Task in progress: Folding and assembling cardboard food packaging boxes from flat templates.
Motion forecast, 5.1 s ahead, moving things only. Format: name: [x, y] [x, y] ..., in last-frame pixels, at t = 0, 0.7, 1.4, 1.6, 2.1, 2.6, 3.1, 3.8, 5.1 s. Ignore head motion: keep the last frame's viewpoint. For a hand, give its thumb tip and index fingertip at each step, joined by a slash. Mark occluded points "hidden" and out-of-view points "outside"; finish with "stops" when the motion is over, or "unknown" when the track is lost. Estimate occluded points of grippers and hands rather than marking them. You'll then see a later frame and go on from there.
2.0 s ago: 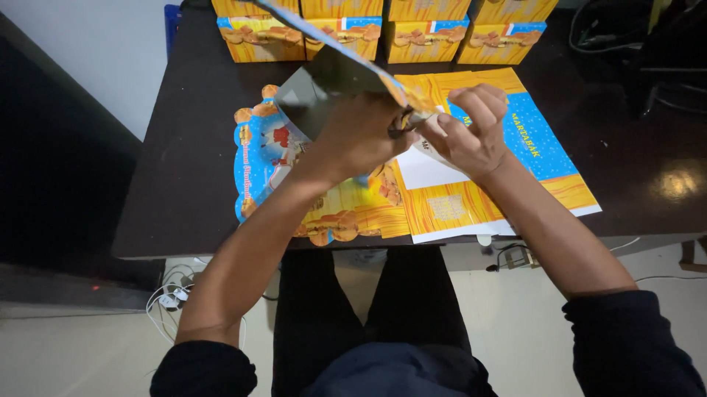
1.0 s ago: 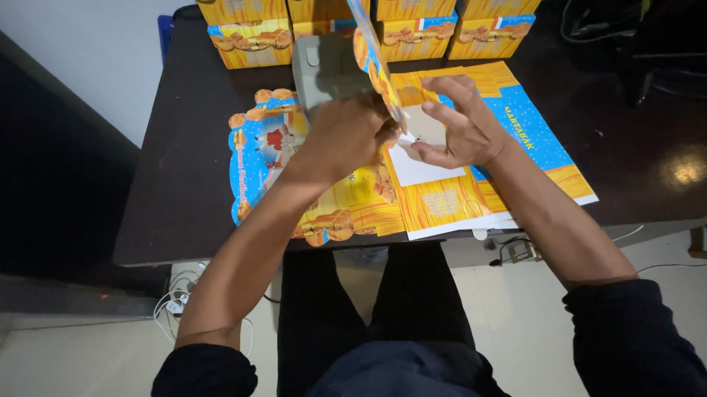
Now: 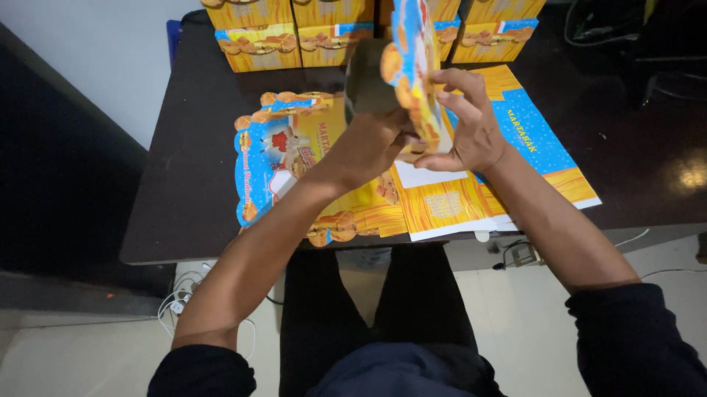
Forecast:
yellow and blue martabak box: [400, 86] [372, 83] [372, 77] [367, 73] [355, 70] [356, 75] [356, 75] [357, 74] [361, 69]
left hand: [417, 139]/[421, 134] [401, 100]/[407, 81] [400, 93]/[388, 81] [413, 101]/[394, 116] [409, 100]/[387, 113] [410, 105]/[403, 103] [412, 108]/[401, 107] [416, 112]/[397, 118] [426, 110]/[418, 108]
right hand: [418, 163]/[438, 97] [441, 91]/[422, 77] [439, 89]/[436, 80] [435, 94]/[435, 87] [417, 98]/[422, 93] [418, 99]/[424, 94] [417, 103]/[424, 97] [418, 105]/[425, 101] [415, 105]/[432, 101]

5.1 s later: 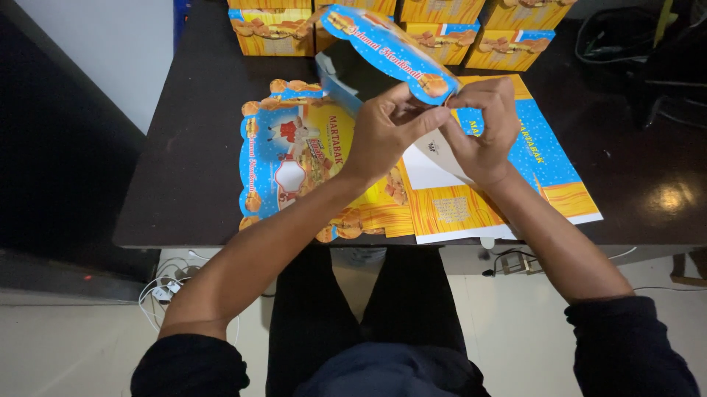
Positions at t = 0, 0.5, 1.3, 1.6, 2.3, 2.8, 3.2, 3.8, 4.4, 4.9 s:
yellow and blue martabak box: [384, 66] [385, 100] [453, 118] [465, 123] [463, 115] [441, 97] [427, 85] [407, 63] [400, 98] [391, 63]
left hand: [450, 114]/[440, 111] [432, 110]/[453, 92] [396, 117]/[410, 86] [435, 139]/[454, 101] [434, 106]/[450, 91] [464, 142]/[500, 126] [464, 163]/[485, 103] [454, 128]/[465, 67] [452, 121]/[474, 67] [485, 43]/outside
right hand: [437, 108]/[454, 106] [470, 81]/[475, 76] [548, 54]/[545, 55] [537, 47]/[539, 51] [534, 46]/[544, 28] [467, 87]/[479, 33] [477, 89]/[471, 43] [460, 98]/[475, 96] [487, 97]/[509, 44] [471, 60]/[506, 1]

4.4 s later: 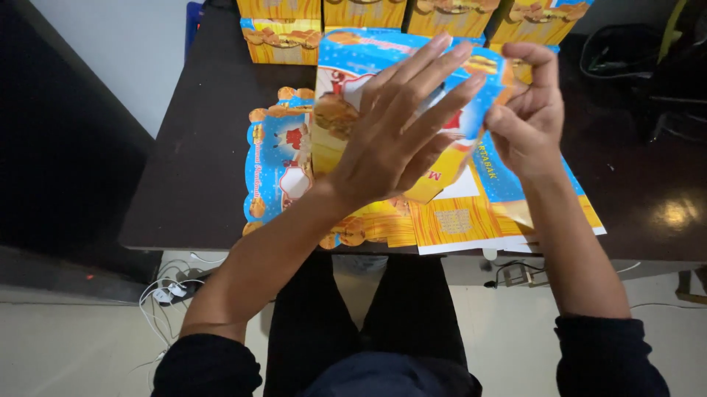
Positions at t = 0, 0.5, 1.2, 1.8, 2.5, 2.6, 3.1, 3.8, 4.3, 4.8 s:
yellow and blue martabak box: [403, 110] [395, 76] [365, 76] [356, 83] [361, 73] [360, 74] [357, 66] [356, 66] [363, 64] [362, 67]
left hand: [453, 135]/[476, 83] [487, 60]/outside [440, 17]/[437, 13] [432, 53]/[420, 42] [419, 65]/[428, 34] [424, 64]/[427, 38] [434, 58]/[424, 37] [431, 84]/[442, 46] [432, 80]/[425, 33] [435, 86]/[443, 55]
right hand: [489, 111]/[511, 60] [473, 75]/[508, 19] [462, 54]/[470, 54] [458, 78]/[459, 78] [463, 80]/[482, 84] [463, 79]/[485, 82] [453, 73]/[485, 73] [452, 61]/[469, 57] [460, 55]/[469, 59] [453, 64]/[468, 42]

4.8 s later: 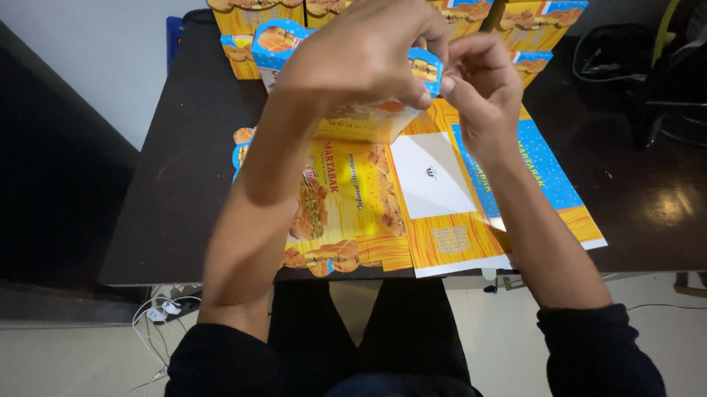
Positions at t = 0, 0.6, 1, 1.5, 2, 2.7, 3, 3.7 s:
yellow and blue martabak box: [348, 86] [386, 99] [415, 92] [423, 101] [412, 110] [409, 115] [411, 117] [412, 123]
left hand: [425, 103]/[431, 71] [442, 92]/[451, 43] [425, 64]/[402, 30] [403, 46]/[354, 49] [374, 62]/[328, 80] [371, 70]/[334, 88] [375, 69]/[338, 87] [378, 80]/[342, 94]
right hand: [441, 80]/[456, 57] [460, 90]/[457, 79] [498, 44]/[506, 44] [475, 58]/[474, 45] [449, 66]/[458, 68] [440, 71]/[454, 85] [448, 72]/[456, 84] [438, 82]/[439, 103]

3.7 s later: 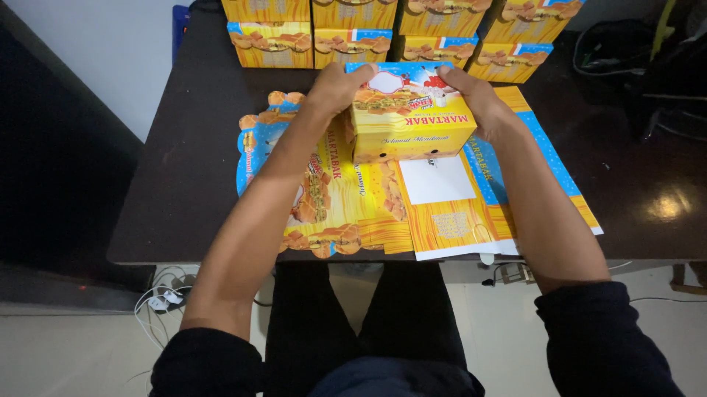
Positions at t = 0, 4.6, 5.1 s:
left hand: [377, 67]/[342, 79] outside outside
right hand: [436, 68]/[437, 90] [373, 3]/outside [459, 91]/[464, 69]

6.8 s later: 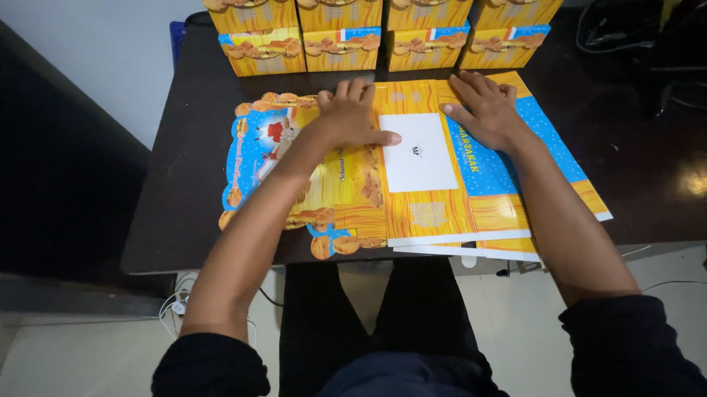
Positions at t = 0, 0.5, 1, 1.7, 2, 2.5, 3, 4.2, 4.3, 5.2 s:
flat printed cardboard box template: [374, 157] [369, 157] [366, 159] [348, 148] [357, 141] [367, 129] [359, 133] [394, 69] [377, 92] [351, 150]
left hand: [402, 140]/[372, 83] [382, 121]/[351, 90] [375, 128]/[342, 93] [323, 85]/[312, 53] [330, 61]/[322, 46] [333, 35]/[327, 44] [331, 41]/[329, 44] [380, 62]/[368, 88] [442, 133]/[438, 136] [382, 238]/[383, 187]
right hand: [446, 105]/[449, 77] [438, 118]/[437, 78] [470, 124]/[473, 77] [469, 122]/[461, 107] [480, 116]/[480, 105] [511, 128]/[474, 116] [485, 112]/[481, 103] [525, 74]/[544, 63] [527, 63]/[544, 57] [492, 120]/[473, 108]

